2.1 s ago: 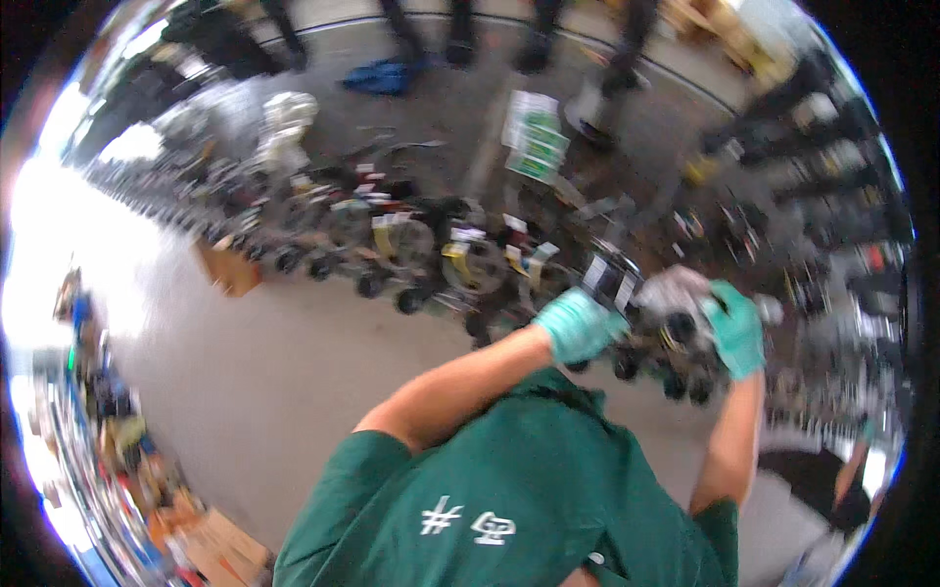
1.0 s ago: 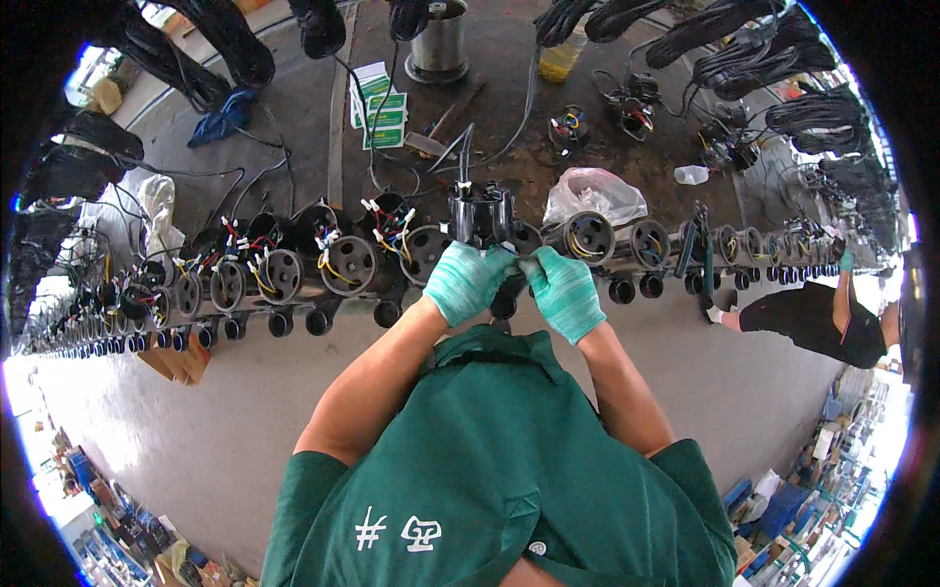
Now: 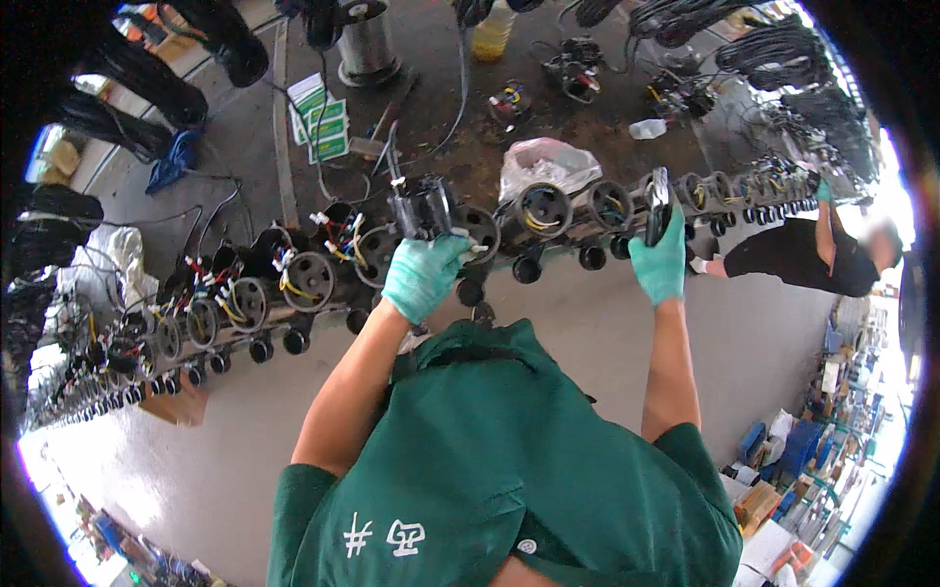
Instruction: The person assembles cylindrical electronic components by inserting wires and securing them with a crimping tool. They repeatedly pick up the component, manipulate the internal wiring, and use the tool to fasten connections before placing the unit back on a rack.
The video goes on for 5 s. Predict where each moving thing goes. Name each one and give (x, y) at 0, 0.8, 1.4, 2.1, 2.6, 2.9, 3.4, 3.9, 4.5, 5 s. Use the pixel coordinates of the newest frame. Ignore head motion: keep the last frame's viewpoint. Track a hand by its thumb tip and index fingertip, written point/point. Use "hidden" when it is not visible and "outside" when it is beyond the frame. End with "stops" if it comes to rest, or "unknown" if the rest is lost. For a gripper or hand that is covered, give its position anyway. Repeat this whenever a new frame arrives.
black cylindrical cap with cord and wires: (423, 208) (423, 209) (424, 208) (423, 207) (427, 205) (422, 204) (429, 199) (446, 192) (434, 178) (424, 186)
black-handled crimping pliers: (658, 205) (494, 271) (496, 272) (493, 280) (662, 177) (660, 197) stops
left hand: (460, 257)/(463, 248) (460, 257)/(463, 245) (459, 259)/(464, 246) (459, 259)/(468, 247) (470, 261)/(472, 247) (471, 257)/(474, 243) (473, 259)/(470, 241) (450, 235)/(460, 207) (440, 218)/(444, 199) (442, 218)/(445, 212)
right hand: (634, 240)/(666, 197) (504, 309)/(501, 248) (515, 305)/(504, 243) (498, 314)/(499, 246) (649, 189)/(672, 168) (591, 191)/(603, 181) (480, 209)/(484, 204) (474, 226)/(475, 216) (453, 218)/(455, 207) (450, 266)/(468, 245)

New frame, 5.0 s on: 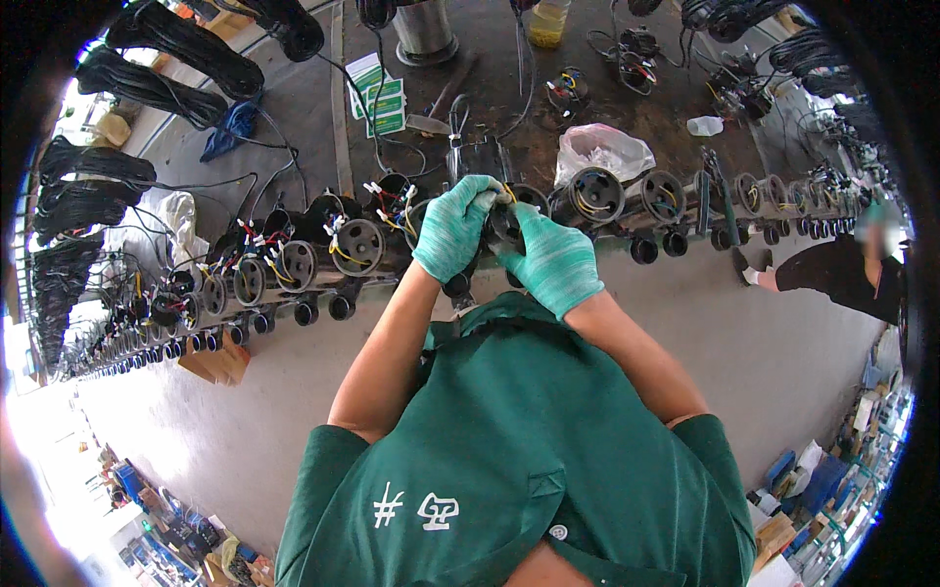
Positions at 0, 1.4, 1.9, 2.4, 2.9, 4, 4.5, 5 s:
black cylindrical cap with cord and wires: (479, 161) (485, 171) (489, 172) (487, 171) (489, 173) (489, 176) (489, 179) (481, 183)
left hand: (494, 194)/(499, 189) (503, 213)/(514, 205) (505, 222)/(514, 215) (508, 219)/(514, 215) (507, 221)/(514, 216) (510, 234)/(519, 207) (508, 238)/(517, 218) (505, 230)/(511, 218)
right hand: (500, 242)/(520, 223) (527, 224)/(531, 209) (521, 218)/(516, 225) (530, 241)/(524, 215) (535, 222)/(527, 221) (526, 228)/(525, 226) (541, 229)/(534, 226) (577, 172)/(580, 166)

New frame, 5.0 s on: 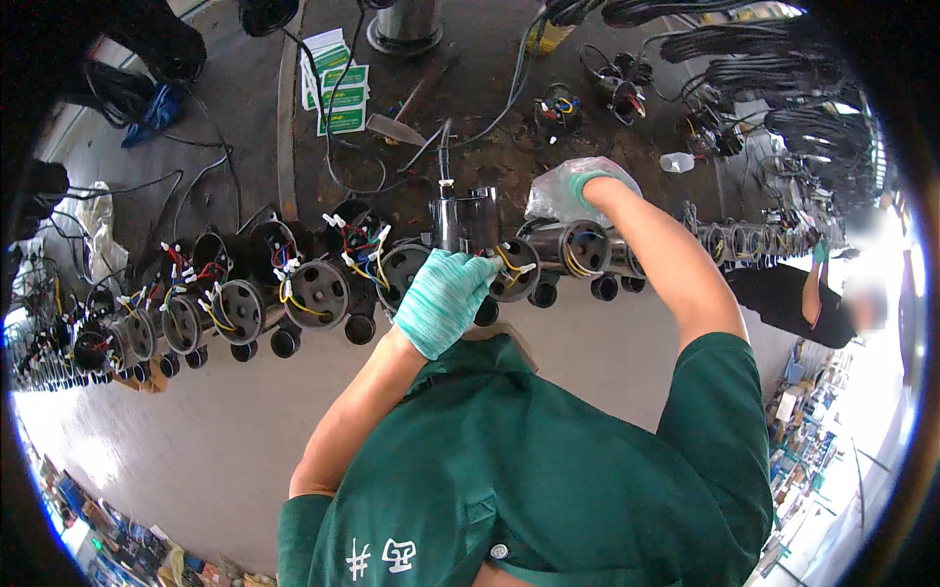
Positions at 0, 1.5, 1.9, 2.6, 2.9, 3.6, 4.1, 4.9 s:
black-handled crimping pliers: (689, 254) (689, 254) (689, 254) (682, 235) (688, 247) (516, 305) (505, 297) (508, 294)
right hand: (556, 206)/(556, 196) (518, 276)/(523, 263) (508, 261)/(513, 253) (659, 253)/(699, 216) (671, 270)/(697, 236) (497, 336)/(533, 287) (491, 330)/(518, 278) (496, 325)/(526, 266)

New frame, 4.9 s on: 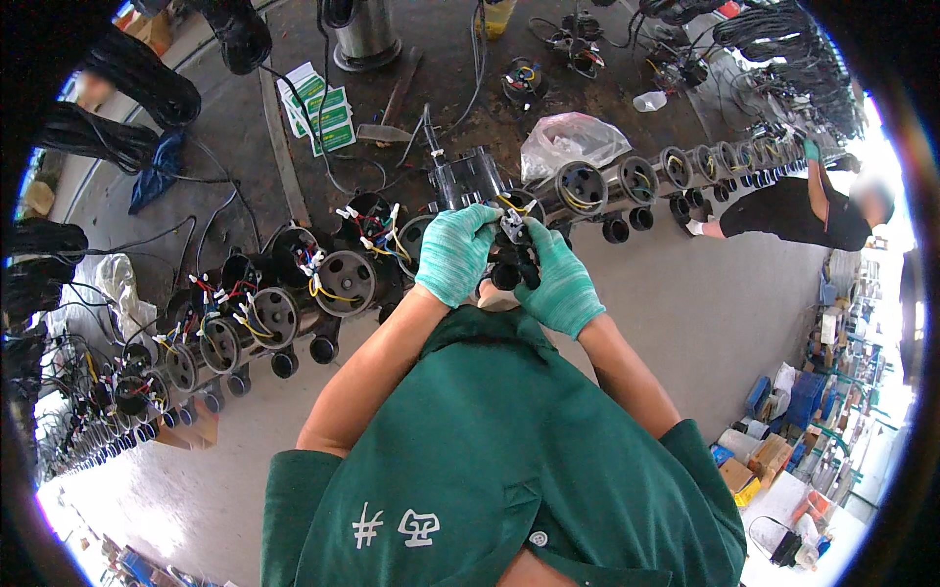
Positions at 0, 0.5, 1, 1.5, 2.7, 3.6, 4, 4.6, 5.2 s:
black cylindrical cap with cord and wires: (467, 179) (467, 180) (465, 177) (460, 178) (482, 171) (482, 172) (471, 164) (487, 146) (461, 162)
black-handled crimping pliers: (520, 245) (518, 245) (600, 212) (675, 149) (682, 168) stops
left hand: (492, 225)/(500, 214) (488, 228)/(496, 215) (495, 221)/(493, 210) (507, 228)/(503, 211) (487, 209)/(469, 148) (461, 204)/(464, 161) (485, 206)/(490, 192) (502, 191)/(501, 177) (488, 204)/(492, 192)
right hand: (519, 282)/(531, 219) (521, 279)/(529, 218) (602, 236)/(605, 175) (663, 152)/(673, 132) (508, 177)/(491, 142) (528, 189)/(524, 167) (507, 196)/(501, 183) (519, 237)/(521, 207) (506, 213)/(506, 201)

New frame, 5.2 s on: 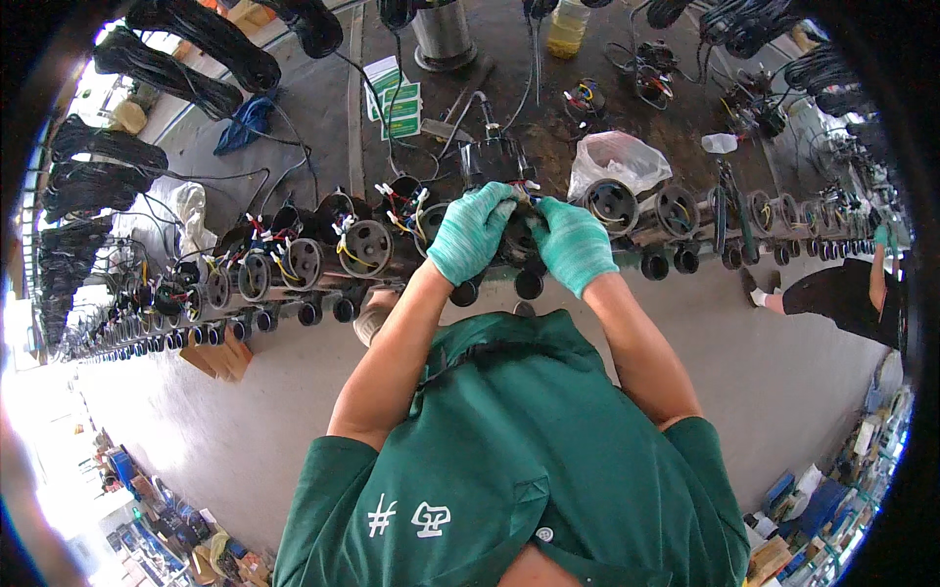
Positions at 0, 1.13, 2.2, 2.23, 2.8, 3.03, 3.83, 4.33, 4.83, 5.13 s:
black cylindrical cap with cord and wires: (495, 163) (493, 179) (503, 187) (505, 188) (507, 186) (507, 186) (511, 185) (511, 186) (506, 192) (508, 196)
left hand: (510, 205)/(518, 194) (510, 229)/(523, 212) (513, 235)/(523, 219) (512, 237)/(523, 221) (513, 238)/(523, 227) (513, 237)/(523, 225) (514, 235)/(520, 231) (515, 238)/(524, 226) (518, 245)/(527, 228) (520, 246)/(529, 229)
right hand: (533, 219)/(537, 209) (533, 236)/(534, 222) (532, 220)/(535, 214) (533, 221)/(535, 216) (562, 235)/(543, 223) (550, 232)/(542, 223) (553, 233)/(534, 223) (536, 230)/(543, 223) (625, 160)/(614, 156) (588, 186)/(597, 173)

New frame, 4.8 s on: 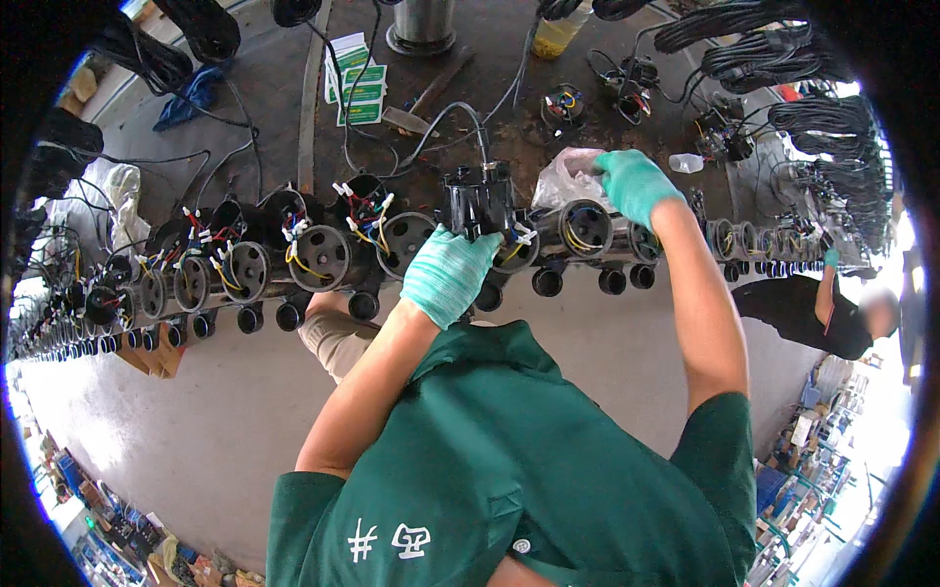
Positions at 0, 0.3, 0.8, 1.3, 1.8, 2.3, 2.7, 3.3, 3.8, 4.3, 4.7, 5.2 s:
black-handled crimping pliers: (696, 217) (696, 217) (696, 217) (696, 217) (696, 217) (696, 217) (696, 217) (696, 217) (691, 245) (520, 281) (510, 280) (511, 278)
right hand: (606, 180)/(593, 173) (560, 199)/(568, 184) (590, 170)/(590, 160) (585, 248)/(566, 227) (521, 258)/(522, 238) (515, 253)/(516, 238) (503, 250)/(508, 232) (662, 236)/(681, 223) (663, 277)/(698, 241) (516, 327)/(536, 258) (507, 327)/(523, 254) (511, 323)/(523, 255)

